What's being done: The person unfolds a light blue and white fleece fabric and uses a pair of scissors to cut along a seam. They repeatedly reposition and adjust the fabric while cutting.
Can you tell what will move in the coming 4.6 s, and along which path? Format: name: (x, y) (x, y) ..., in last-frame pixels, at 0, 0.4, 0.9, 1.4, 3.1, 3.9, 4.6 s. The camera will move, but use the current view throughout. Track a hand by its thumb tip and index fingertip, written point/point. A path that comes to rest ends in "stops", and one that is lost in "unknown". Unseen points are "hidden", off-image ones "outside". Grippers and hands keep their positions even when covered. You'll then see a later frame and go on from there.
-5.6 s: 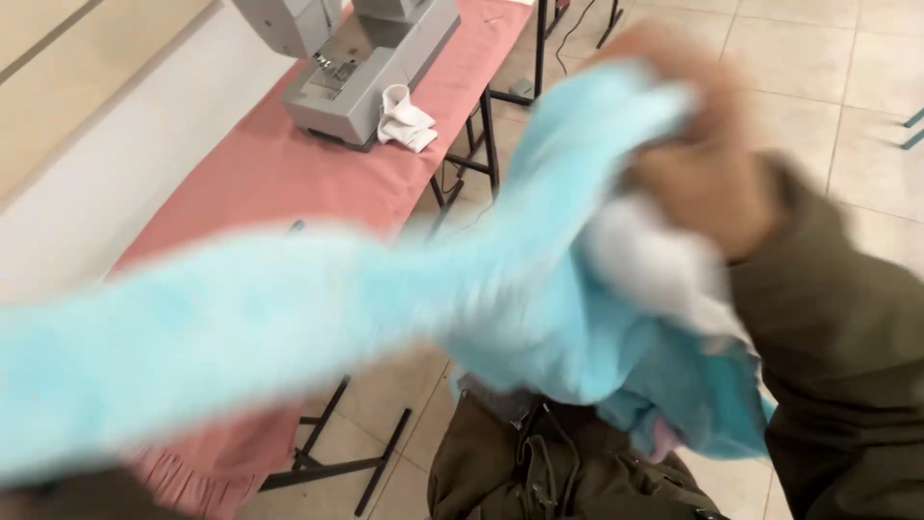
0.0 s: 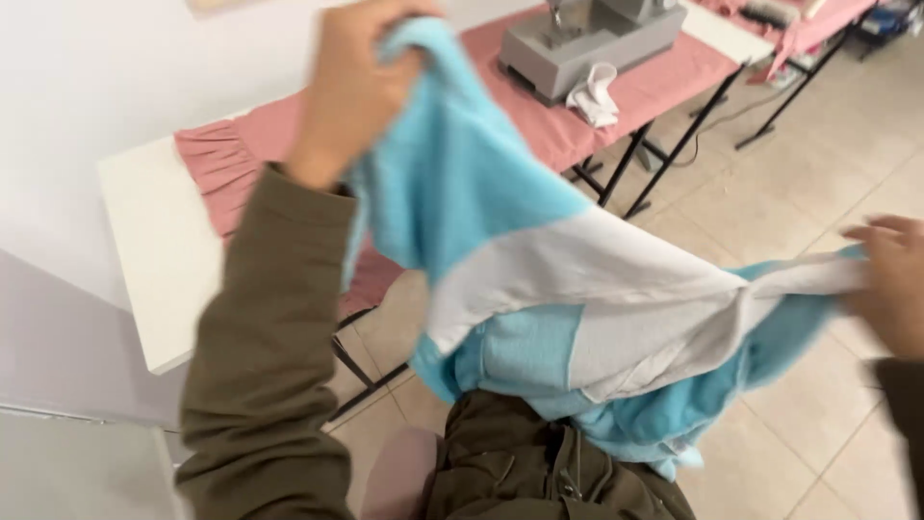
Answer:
light blue and white fleece garment: (563, 303) (575, 313) (614, 336) (621, 311) (583, 366) (604, 358) (601, 370)
left hand: (418, 47)/(437, 23) (664, 158)/(678, 154) (546, 264)/(568, 235) (753, 448)/(756, 430) (396, 286)/(397, 299) (497, 211)/(502, 226) (564, 330)/(576, 314)

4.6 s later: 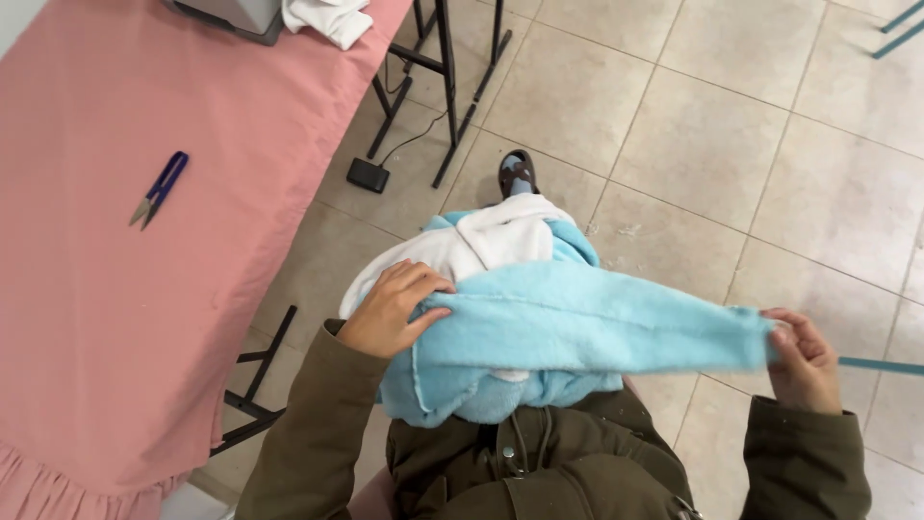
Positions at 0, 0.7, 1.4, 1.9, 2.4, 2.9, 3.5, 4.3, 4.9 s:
light blue and white fleece garment: (513, 311) (494, 306) (498, 288) (484, 295) (470, 298) (475, 303) (476, 307) (467, 306) (486, 300)
left hand: (445, 312)/(448, 288) (547, 426)/(574, 429) (401, 154)/(390, 150) (559, 388)/(534, 349) (493, 358)/(484, 332) (473, 320)/(489, 328) (473, 330)/(485, 345) (499, 377)/(492, 381) (164, 202)/(116, 170)
right hand: (775, 333)/(771, 317) (651, 394)/(652, 342) (699, 331)/(683, 316) (588, 404)/(567, 328) (544, 381)/(520, 329) (539, 295)/(526, 310) (542, 301)/(535, 315) (541, 344)/(541, 328) (584, 418)/(565, 389)

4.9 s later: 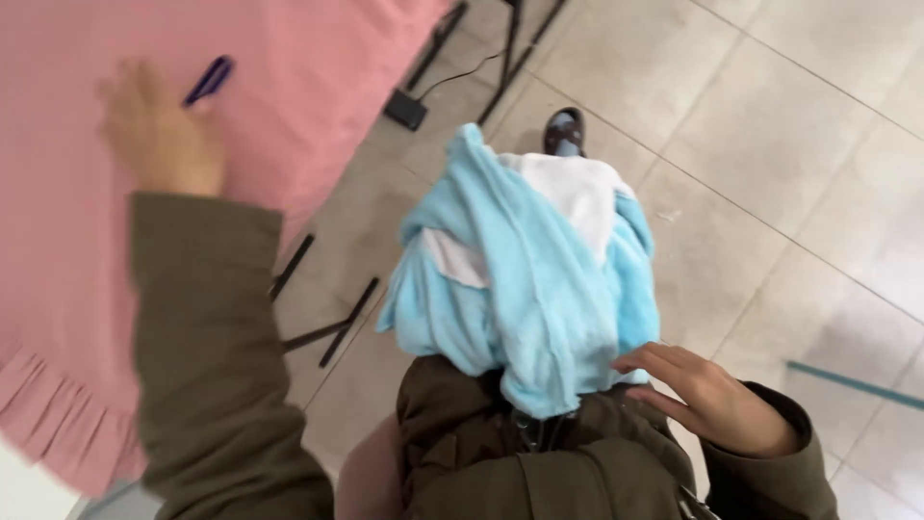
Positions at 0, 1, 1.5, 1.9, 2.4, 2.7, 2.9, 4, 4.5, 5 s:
light blue and white fleece garment: (523, 272) (523, 272) (545, 273) (547, 263) stops
dark blue thread snip scissors: (202, 90) (635, 481) (622, 478) (611, 445) (615, 438) (614, 433) (617, 430) (616, 417) (609, 418) (606, 415)
left hand: (208, 115)/(160, 71) (602, 486)/(616, 457) (576, 405)/(588, 389) (581, 409)/(592, 397) (583, 412)/(592, 400) (585, 417)/(594, 402) (589, 421)/(596, 404) (588, 427)/(593, 414) (589, 432)/(597, 414) (589, 437)/(597, 418)
right hand: (633, 404)/(616, 372) (630, 431)/(578, 437) (613, 427)/(582, 443) (607, 408)/(593, 445) (608, 406)/(610, 448) (609, 406)/(607, 448) (611, 400)/(606, 441) (612, 392)/(611, 434) (611, 390)/(613, 433) (606, 385)/(615, 437)

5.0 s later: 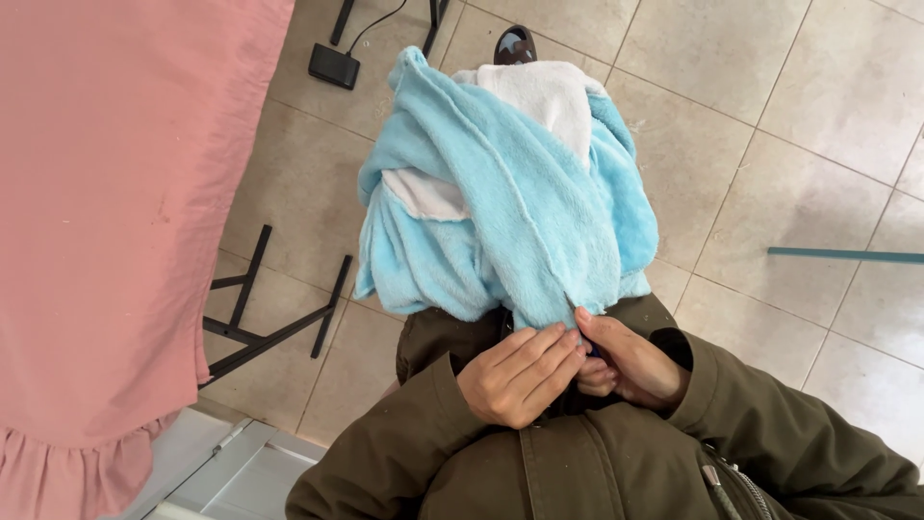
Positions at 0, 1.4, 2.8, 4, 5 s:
dark blue thread snip scissors: (583, 334) (577, 312) (570, 297) (561, 273) (646, 303)
left hand: (570, 361)/(576, 340) (573, 388)/(584, 368) (574, 406)/(588, 387) (501, 315)/(488, 277) (548, 305)/(544, 291)
right hand: (583, 308)/(599, 357) (574, 287)/(583, 335) (566, 274)/(588, 317) (549, 293)/(558, 253) (641, 314)/(633, 290)

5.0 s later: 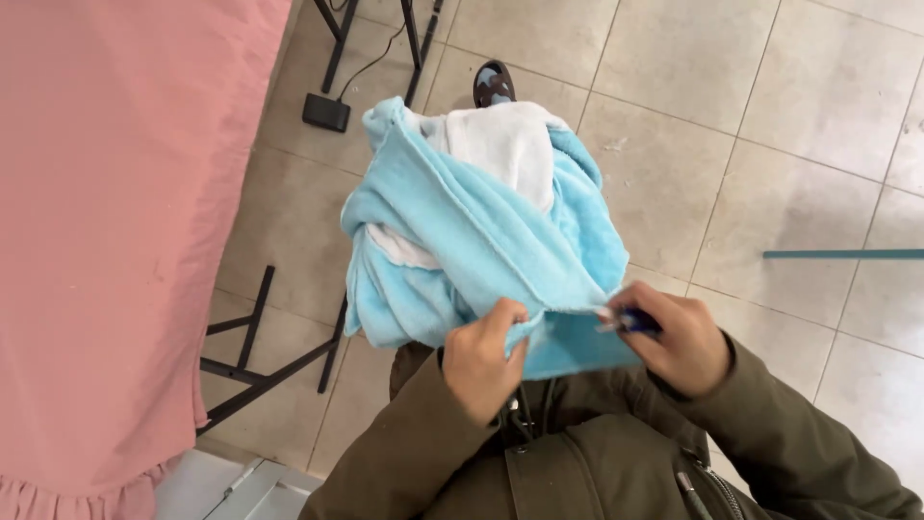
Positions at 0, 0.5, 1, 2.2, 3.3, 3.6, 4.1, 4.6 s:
dark blue thread snip scissors: (627, 321) (577, 362) (564, 348) (558, 335) (591, 345) (543, 307) (648, 325) (598, 362)
left hand: (528, 329)/(522, 316) (514, 332)/(527, 314) (527, 343)/(531, 325) (548, 354)/(541, 339) (495, 347)/(487, 330) (515, 323)/(493, 280) (526, 335)/(526, 323) (536, 335)/(538, 318)
right hand: (623, 331)/(613, 309) (579, 338)/(569, 365) (558, 319)/(564, 362) (552, 310)/(579, 358) (569, 350)/(577, 355) (530, 323)/(540, 287) (639, 328)/(627, 306) (594, 345)/(582, 364)

